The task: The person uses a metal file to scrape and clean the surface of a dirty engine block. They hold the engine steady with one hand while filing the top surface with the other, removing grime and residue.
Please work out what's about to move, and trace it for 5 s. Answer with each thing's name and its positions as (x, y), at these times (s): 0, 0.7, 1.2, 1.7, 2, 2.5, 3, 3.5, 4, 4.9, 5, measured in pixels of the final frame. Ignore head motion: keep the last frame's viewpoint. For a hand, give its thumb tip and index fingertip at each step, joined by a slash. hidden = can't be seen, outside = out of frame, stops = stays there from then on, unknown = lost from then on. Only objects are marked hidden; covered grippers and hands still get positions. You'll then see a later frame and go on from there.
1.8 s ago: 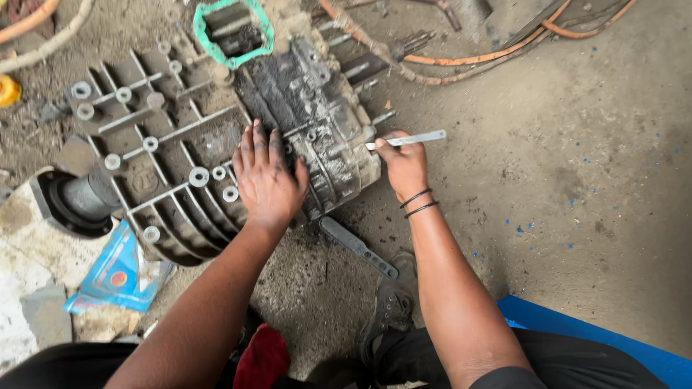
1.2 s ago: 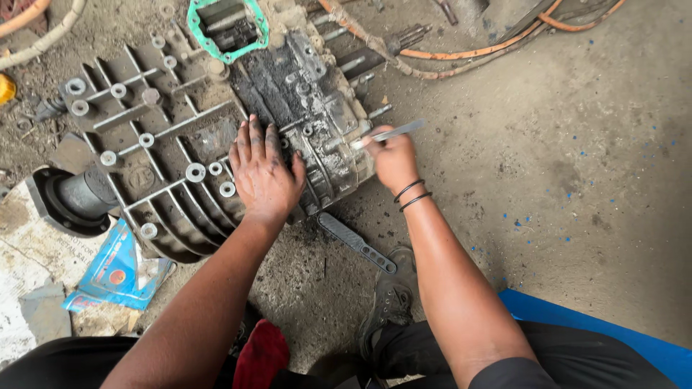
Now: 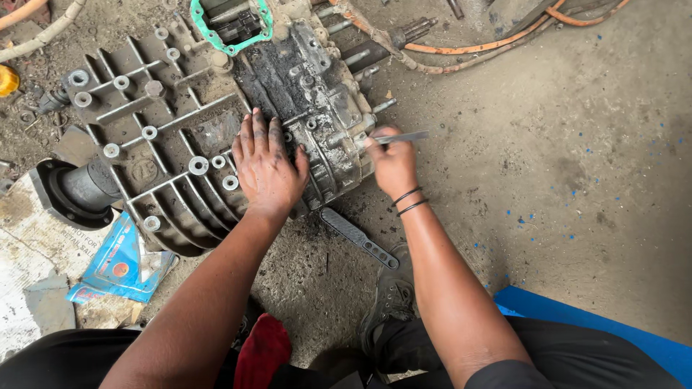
thin flat metal file: (394, 138) (391, 135) (387, 143) (392, 137) (393, 133) (393, 104) (389, 94) (383, 90) (376, 68) (372, 66) (368, 69)
right hand: (367, 143)/(371, 143) (364, 137)/(371, 140) (359, 142)/(368, 145) (363, 135)/(367, 138) (364, 134)/(366, 140) (372, 105)/(377, 119) (362, 100)/(365, 109) (355, 104)/(358, 107) (353, 92)/(358, 94) stops

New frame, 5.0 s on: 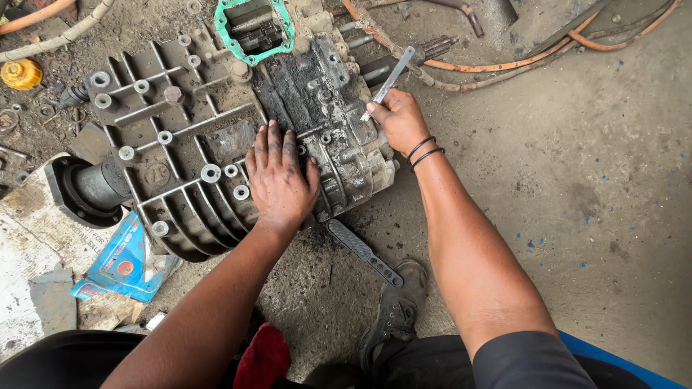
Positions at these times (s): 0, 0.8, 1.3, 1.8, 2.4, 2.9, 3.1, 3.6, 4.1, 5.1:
thin flat metal file: (388, 83) (396, 83) (393, 89) (400, 80) (393, 97) (410, 90) (405, 92) (394, 94) (375, 92) (398, 155)
left hand: (309, 160)/(284, 130) (309, 159)/(285, 131) (309, 159)/(285, 131) (311, 159)/(287, 130) (310, 159)/(285, 130) (310, 159)/(286, 129) (310, 159)/(287, 130) (310, 157)/(287, 128) (308, 157)/(286, 126) (366, 171)/(365, 129)
right hand: (369, 107)/(373, 110) (375, 103)/(380, 111) (370, 111)/(373, 115) (376, 102)/(380, 105) (368, 117)/(373, 122) (381, 107)/(385, 111) (378, 108)/(383, 114) (372, 115)/(378, 120) (356, 111)/(365, 116) (379, 167)/(379, 165)

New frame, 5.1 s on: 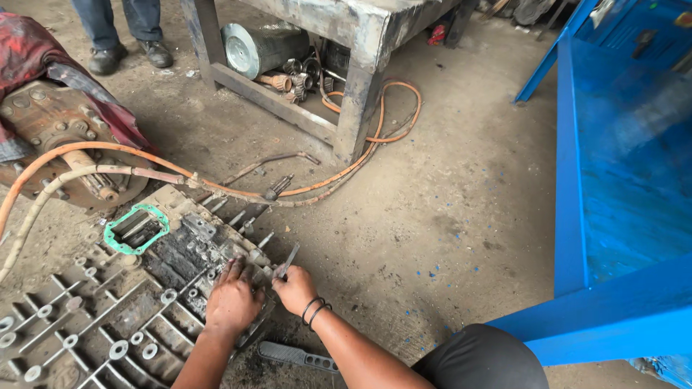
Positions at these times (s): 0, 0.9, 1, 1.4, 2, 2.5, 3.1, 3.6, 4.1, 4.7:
thin flat metal file: (285, 266) (262, 274) (259, 275) (247, 280) hidden hidden hidden hidden hidden hidden
left hand: (261, 289)/(247, 260) (225, 276)/(228, 270) (227, 284)/(230, 277) (232, 285)/(233, 279) (242, 287)/(240, 270) (247, 272)/(245, 261) stops
right hand: (275, 281)/(275, 281) (264, 232)/(263, 228) (267, 235)/(266, 242) (258, 272)/(253, 277) (236, 292)/(246, 279) (250, 270)/(256, 272) (252, 267)/(257, 271) (252, 266)/(257, 269) (249, 261)/(254, 263) (248, 257)/(253, 259)

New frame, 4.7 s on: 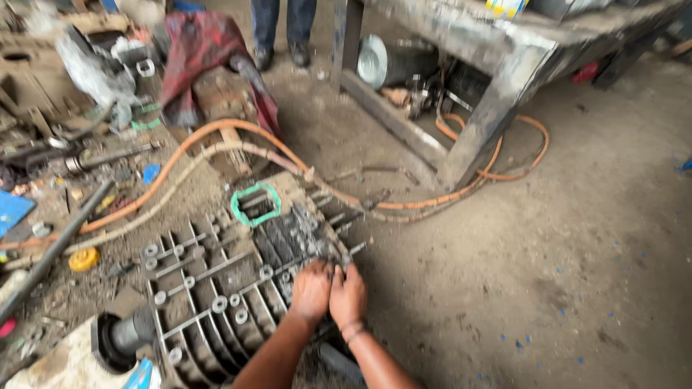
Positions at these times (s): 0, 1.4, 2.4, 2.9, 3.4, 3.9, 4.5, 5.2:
thin flat metal file: hidden hidden hidden hidden hidden hidden (357, 271) (327, 246)
left hand: (331, 277)/(331, 272) (328, 270)/(327, 262) (326, 270)/(326, 258) (328, 286)/(331, 270) (329, 283)/(333, 269) (331, 279)/(334, 267) (334, 272)/(332, 256) (316, 250)/(309, 258)
right hand: (336, 266)/(340, 269) (336, 266)/(338, 268) (335, 265)/(337, 272) (333, 290)/(336, 280) (338, 287)/(340, 282) (340, 284)/(341, 280) (362, 270)/(357, 265) (333, 241)/(345, 241)

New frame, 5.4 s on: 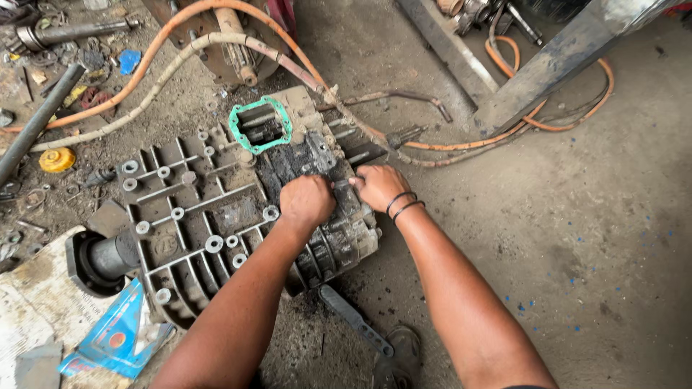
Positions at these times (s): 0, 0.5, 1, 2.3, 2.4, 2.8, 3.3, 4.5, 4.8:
left hand: (330, 189)/(321, 195) (332, 190)/(320, 194) (334, 191)/(323, 195) (333, 206)/(326, 208) (334, 204)/(324, 209) (334, 188)/(326, 197) (330, 194)/(322, 197) stops
right hand: (351, 179)/(364, 182) (351, 180)/(361, 186) (352, 181)/(363, 188) (355, 192)/(368, 197) (356, 189)/(368, 194) (352, 178)/(365, 184) (352, 182)/(366, 192) stops

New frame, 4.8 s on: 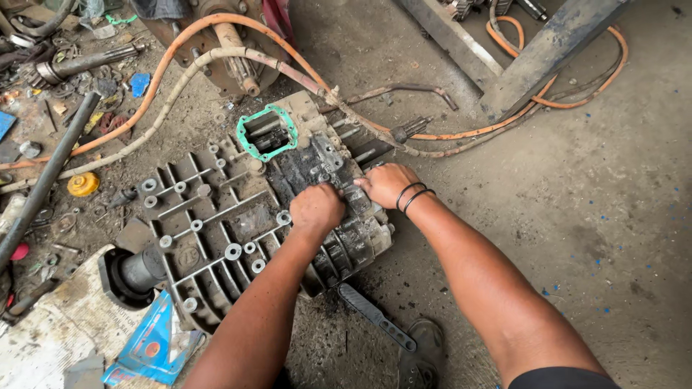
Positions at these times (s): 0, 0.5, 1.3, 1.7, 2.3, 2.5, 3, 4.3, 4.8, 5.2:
thin flat metal file: (348, 187) (347, 185) (352, 189) (355, 194) (356, 193) (360, 194) (352, 191) (347, 190) (366, 206) (360, 190)
left hand: (340, 192)/(327, 198) (338, 193)/(327, 201) (342, 194)/(331, 204) (346, 198)/(333, 203) (345, 198)/(334, 199) (344, 201)/(338, 201) (341, 193)/(328, 199) (340, 194)/(327, 202) (358, 209)/(353, 212) (299, 204)/(293, 200)
right hand: (357, 181)/(376, 191) (356, 182)/(376, 193) (361, 185)/(378, 193) (363, 189)/(382, 199) (365, 191)/(383, 204) (368, 193)/(387, 205) (361, 187)/(380, 195) (355, 182)/(374, 191) (377, 204)/(387, 200) (367, 190)/(375, 193)

